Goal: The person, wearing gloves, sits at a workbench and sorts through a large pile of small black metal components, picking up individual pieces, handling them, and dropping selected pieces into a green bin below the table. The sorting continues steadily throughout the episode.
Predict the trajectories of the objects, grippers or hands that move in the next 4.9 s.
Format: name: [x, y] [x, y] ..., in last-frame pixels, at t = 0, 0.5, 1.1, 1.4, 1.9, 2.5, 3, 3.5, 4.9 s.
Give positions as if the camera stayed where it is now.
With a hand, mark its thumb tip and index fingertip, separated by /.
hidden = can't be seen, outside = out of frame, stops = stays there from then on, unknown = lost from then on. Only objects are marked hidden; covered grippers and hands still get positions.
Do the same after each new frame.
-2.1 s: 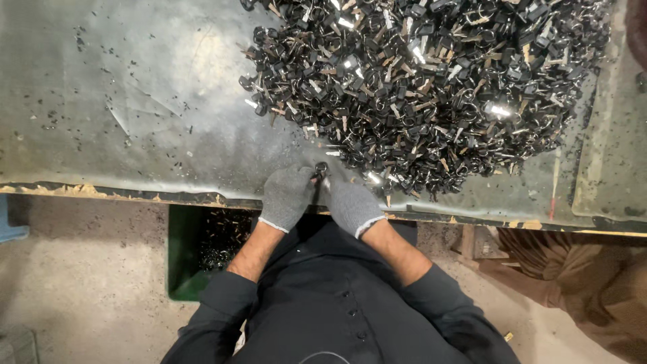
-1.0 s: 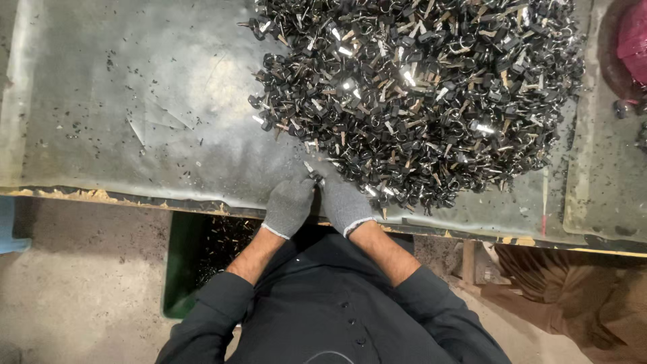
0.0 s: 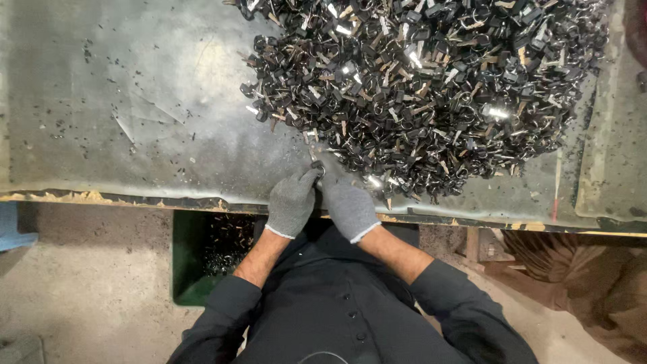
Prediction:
black-headed keys on a ring: [260, 114] [260, 114] [260, 114] [260, 114] [260, 114] [328, 172] [325, 180] [319, 168] [321, 168]
left hand: [307, 183]/[317, 171] [312, 186]/[319, 172] [314, 189]/[310, 187] [313, 193]/[308, 195] [245, 146]/[233, 160] [325, 176]/[321, 165] [324, 184]/[324, 174] [310, 183]/[313, 173] [314, 189]/[304, 190]
right hand: [322, 189]/[328, 164] [331, 188]/[331, 163] [335, 191]/[335, 175] [326, 196]/[326, 160] [324, 189]/[330, 163] [337, 193]/[340, 161] [327, 210]/[330, 195] [323, 189]/[333, 176] [337, 197]/[337, 175]

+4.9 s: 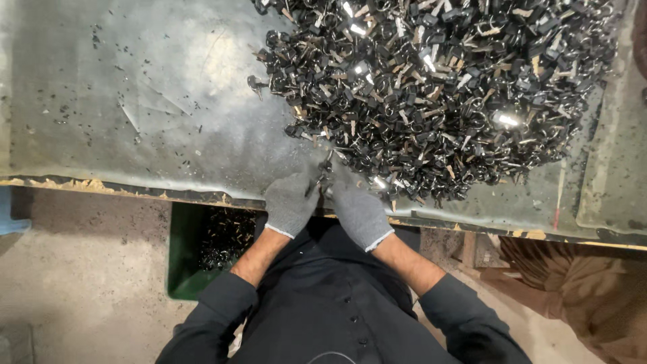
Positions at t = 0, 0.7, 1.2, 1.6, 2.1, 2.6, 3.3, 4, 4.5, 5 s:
black-headed keys on a ring: hidden [328, 177] [325, 167] [325, 166] [324, 167] [323, 162] stops
left hand: [317, 187]/[307, 188] [329, 171]/[336, 164] [313, 180]/[319, 160] [315, 177]/[318, 169] [318, 179]/[317, 168] [312, 174]/[317, 161] [305, 176]/[313, 164] [307, 172]/[310, 154] [307, 175]/[317, 159] [312, 182]/[305, 180]
right hand: [340, 197]/[341, 175] [342, 198]/[340, 194] [333, 184]/[344, 178] [342, 182]/[342, 174] [335, 181]/[338, 176] [324, 185]/[328, 153] [323, 186]/[331, 162] [326, 189]/[330, 167] [320, 180]/[327, 164] [335, 191]/[331, 156]

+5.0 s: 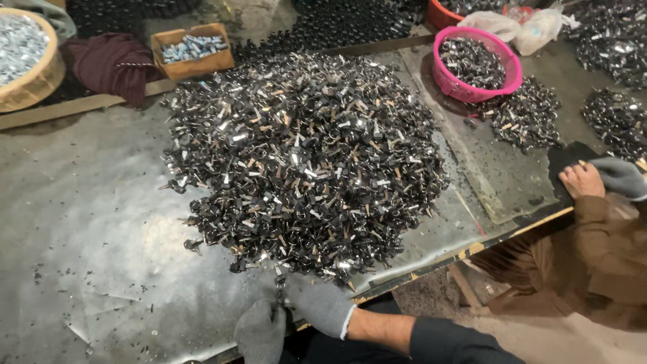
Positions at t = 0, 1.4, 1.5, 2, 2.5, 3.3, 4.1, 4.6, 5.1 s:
black-headed keys on a ring: [239, 265] [239, 265] [239, 265] [239, 267] [239, 278] [300, 278] [291, 285] stops
left hand: [283, 305]/[276, 306] [259, 281]/[251, 286] [255, 278]/[246, 283] [264, 277]/[252, 269] [246, 279]/[230, 271] [285, 306]/[296, 281] [290, 303]/[284, 295] [291, 302]/[292, 293] [287, 304]/[291, 289]
right hand: [306, 301]/[287, 271] [296, 321]/[285, 289] [297, 318]/[287, 286] [306, 309]/[296, 274] [302, 309]/[292, 274] [314, 287]/[313, 273] [305, 305]/[308, 288] [311, 297]/[314, 288] [313, 302]/[311, 291]

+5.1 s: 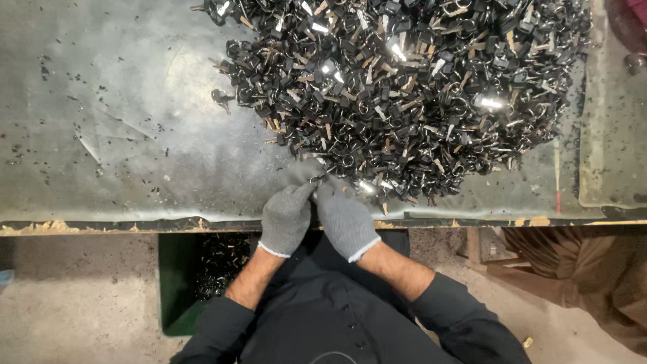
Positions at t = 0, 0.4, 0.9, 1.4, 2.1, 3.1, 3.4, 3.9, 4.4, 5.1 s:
black-headed keys on a ring: [319, 180] [318, 193] hidden hidden hidden hidden hidden hidden hidden hidden
left hand: [304, 197]/[313, 185] [309, 200]/[301, 199] [300, 205]/[289, 202] [311, 195]/[311, 173] [307, 197]/[307, 189] [308, 196]/[309, 189] [309, 195]/[309, 184] [304, 194]/[306, 185] [305, 198]/[314, 182] [260, 222]/[260, 220]
right hand: [330, 205]/[332, 194] [337, 212]/[339, 186] [326, 215]/[324, 185] [334, 207]/[340, 187] [321, 203]/[322, 170] [330, 202]/[333, 192] [336, 200]/[332, 185] [320, 198]/[326, 188] [331, 207]/[333, 198] [322, 208]/[328, 175]

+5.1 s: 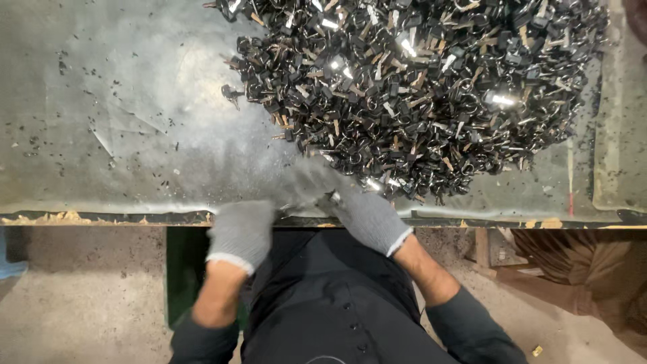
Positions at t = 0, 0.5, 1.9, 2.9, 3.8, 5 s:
left hand: [266, 217]/[267, 216] [326, 184]/[322, 167] [311, 191]/[321, 180] [312, 198]/[307, 202] [310, 191]/[313, 171] [309, 192]/[325, 166]
right hand: [329, 205]/[336, 172] [338, 210]/[342, 177] [329, 198]/[336, 189] [338, 203]/[339, 198] [333, 200]/[339, 172] [339, 196]/[340, 188]

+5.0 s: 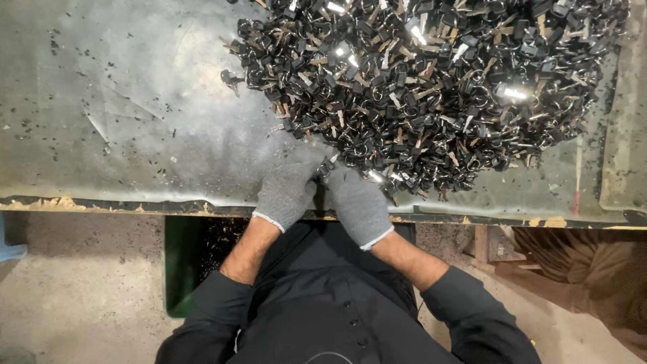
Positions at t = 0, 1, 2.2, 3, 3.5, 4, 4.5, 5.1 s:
black-headed keys on a ring: hidden hidden hidden hidden [280, 134] [280, 141] [328, 191] [309, 202]
left hand: [309, 184]/[326, 158] [309, 182]/[313, 169] [307, 184]/[302, 181] [311, 188]/[303, 190] [287, 146]/[265, 126] [292, 127]/[284, 122] [312, 207]/[315, 191] [301, 204]/[313, 193]
right hand: [339, 188]/[341, 181] [323, 190]/[325, 179] [334, 194]/[337, 183] [330, 195]/[338, 179] [315, 191]/[323, 164] [317, 194]/[331, 156] [319, 212]/[331, 186] [319, 210]/[322, 204]

